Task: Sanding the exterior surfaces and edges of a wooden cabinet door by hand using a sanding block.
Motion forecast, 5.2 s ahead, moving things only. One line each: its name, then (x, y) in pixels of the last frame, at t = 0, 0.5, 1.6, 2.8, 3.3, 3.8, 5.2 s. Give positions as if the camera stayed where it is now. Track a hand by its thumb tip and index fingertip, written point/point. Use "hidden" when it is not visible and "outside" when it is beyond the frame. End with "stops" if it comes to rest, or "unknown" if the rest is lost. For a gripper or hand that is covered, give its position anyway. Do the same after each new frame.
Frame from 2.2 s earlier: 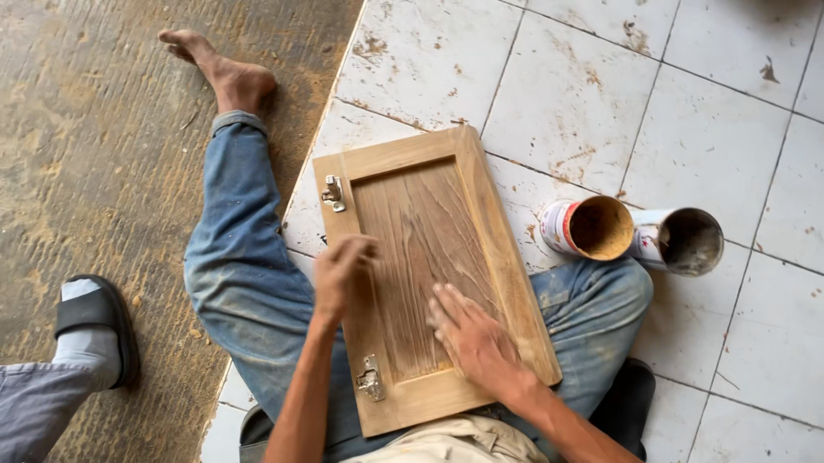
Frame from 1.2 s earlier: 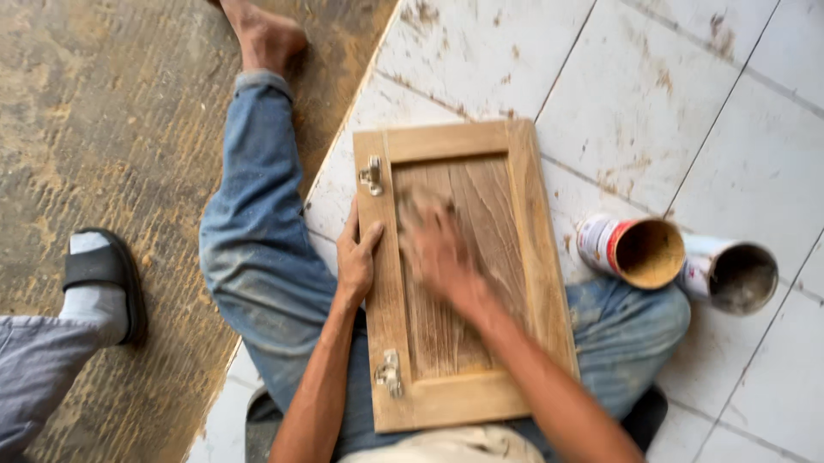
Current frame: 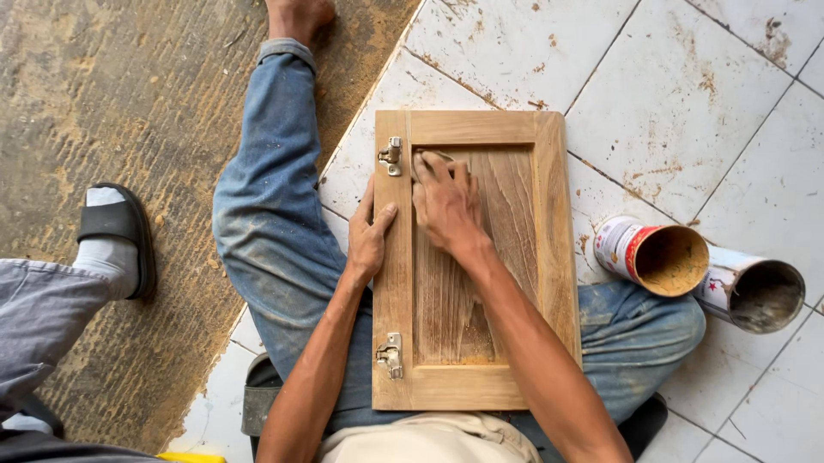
sandpaper sanding block: (435, 167) (444, 175) (455, 276) (463, 316) (464, 287) (461, 228) (484, 182)
right hand: (418, 195)/(416, 167) (422, 207)/(418, 176) (409, 314)/(418, 270) (429, 363)/(434, 320) (429, 340)/(433, 293) (427, 270)/(431, 233) (449, 207)/(461, 175)

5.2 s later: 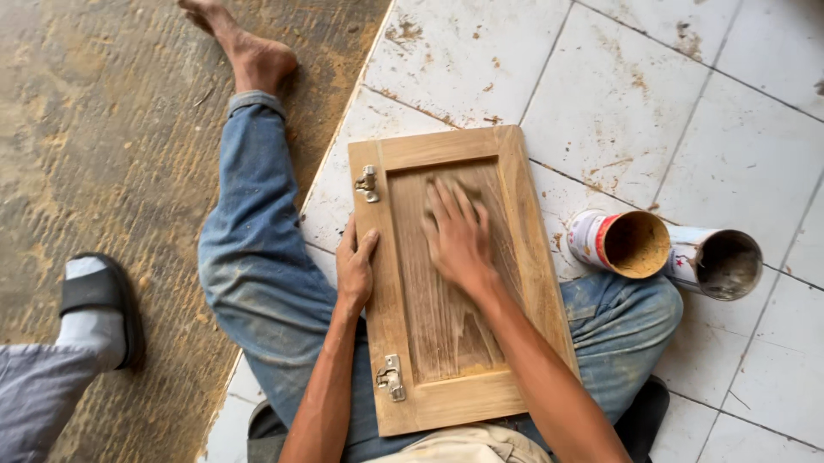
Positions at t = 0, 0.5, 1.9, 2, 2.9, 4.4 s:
sandpaper sanding block: (453, 195) (451, 187) (469, 214) (462, 183) (472, 265) (495, 266)
left hand: (378, 234)/(360, 208) (378, 235)/(360, 209) (379, 234)/(361, 210) (380, 234)/(362, 210) (381, 231)/(361, 210) (498, 314)/(508, 282)
right hand: (424, 223)/(431, 193) (417, 224)/(425, 190) (437, 246)/(438, 218) (426, 210)/(427, 178) (433, 302)/(435, 266) (518, 325)/(512, 303)

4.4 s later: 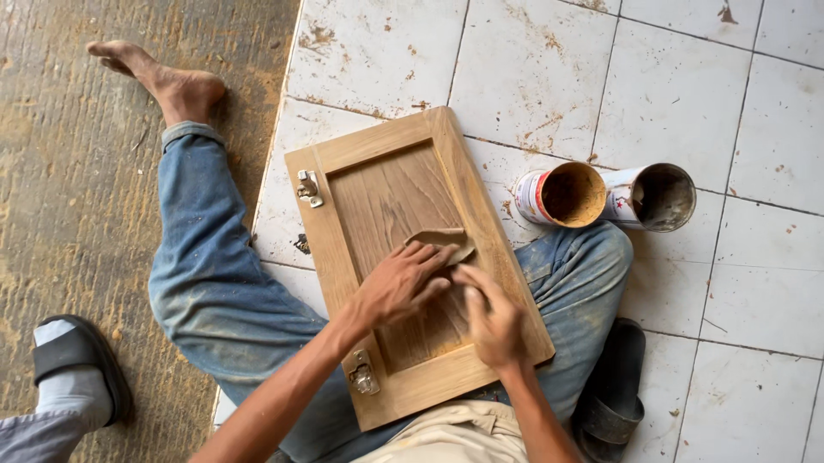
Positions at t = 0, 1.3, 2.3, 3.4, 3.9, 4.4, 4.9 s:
sandpaper sanding block: (440, 244) (421, 220) (453, 286) (431, 244) (432, 271) (385, 184) (399, 227)
left hand: (449, 290)/(457, 258) (448, 253)/(454, 233) (461, 323)/(481, 307) (469, 289)/(471, 255) (462, 316)/(470, 281) (420, 206)/(410, 175) (438, 273)/(435, 237)
right hand: (472, 297)/(462, 276) (591, 287)/(583, 277) (588, 284)/(576, 271) (587, 288)/(575, 276) (584, 287)/(573, 275) stops

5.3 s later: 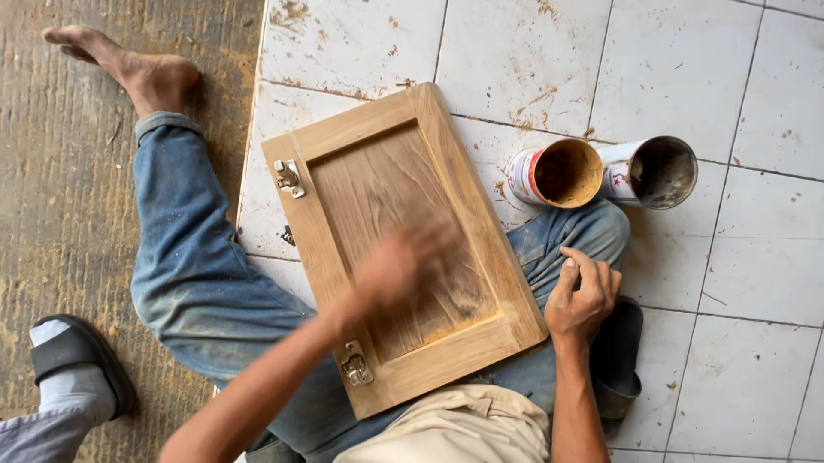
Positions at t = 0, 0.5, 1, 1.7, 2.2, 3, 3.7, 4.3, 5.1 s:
wooden cabinet door with hinges: (399, 244) (399, 244) (399, 244) (399, 244) (367, 244) (410, 161) (432, 189) (417, 206) (425, 231)
sandpaper sanding block: (431, 242) (440, 270) (338, 177) (475, 286) (456, 263) hidden hidden hidden hidden
left hand: (448, 284)/(456, 267) (454, 325)/(473, 299) (362, 195)/(342, 170) (329, 253)/(329, 229) (299, 259)/(274, 223) (423, 200)/(412, 134) (385, 201)/(375, 169) (339, 218)/(291, 164) (349, 231)/(315, 159)
right hand: (575, 267)/(565, 255) (574, 266)/(563, 253) (574, 267)/(565, 257) (469, 289)/(470, 281) (468, 256)/(470, 230) (445, 222)/(398, 188) (445, 213)/(467, 215) (472, 288)/(495, 247) (486, 324)/(478, 281)

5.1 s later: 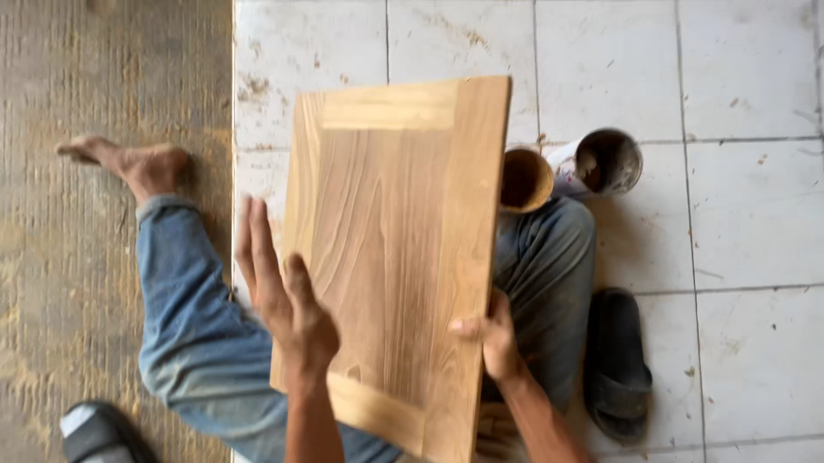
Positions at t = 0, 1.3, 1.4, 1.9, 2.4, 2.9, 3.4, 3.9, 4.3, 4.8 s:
wooden cabinet door with hinges: (386, 257) (303, 267) (299, 261) (353, 280) (353, 277) (347, 281) (370, 287) (393, 307) (387, 303) (387, 301)
putty knife with wooden handle: hidden (451, 258) (451, 258) (451, 258) (451, 258) (457, 262) (450, 269) (395, 252) (390, 230) (390, 223)
left hand: (289, 266)/(258, 212) (214, 328)/(172, 255) (195, 326)/(158, 258) (273, 307)/(263, 271) (284, 302)/(268, 280) (427, 404)/(423, 376) (473, 418)/(463, 391) (501, 411)/(487, 388) (497, 408)/(483, 386) (497, 405)/(481, 387)
right hand: (454, 333)/(446, 295) (393, 277)/(380, 254) (407, 288)/(400, 263) (436, 299)/(452, 272) (474, 275)/(457, 253) (470, 278)/(494, 268) (501, 304)/(500, 269) (424, 280)/(422, 252) (418, 249)/(417, 230) (417, 241)/(418, 224)

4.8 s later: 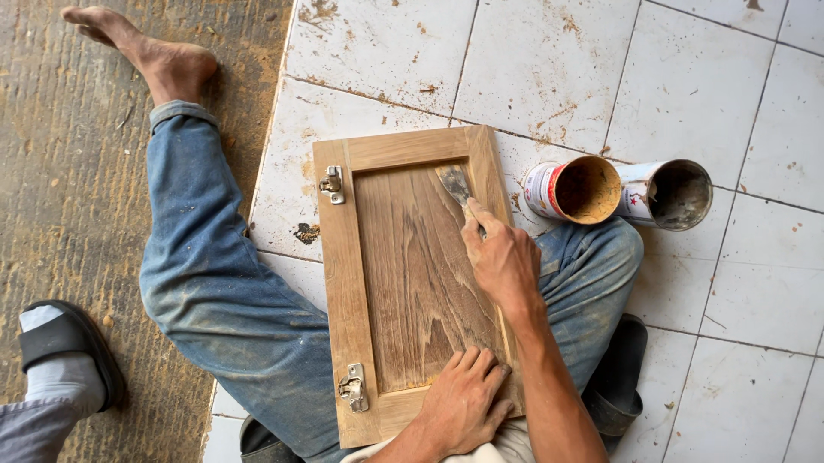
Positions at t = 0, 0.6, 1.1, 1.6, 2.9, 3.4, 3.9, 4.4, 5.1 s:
putty knife with wooden handle: (467, 206) (470, 206) (478, 200) (477, 201) (463, 199) (454, 207) (447, 206) (436, 202) (445, 199)
right hand: (472, 228)/(472, 209) (471, 218)/(473, 205) (477, 215)/(478, 201) (479, 220)/(482, 203) (465, 210)/(467, 198) (456, 223)/(459, 207) (449, 223)/(454, 210) (443, 214)/(454, 238) (454, 209)/(462, 228)

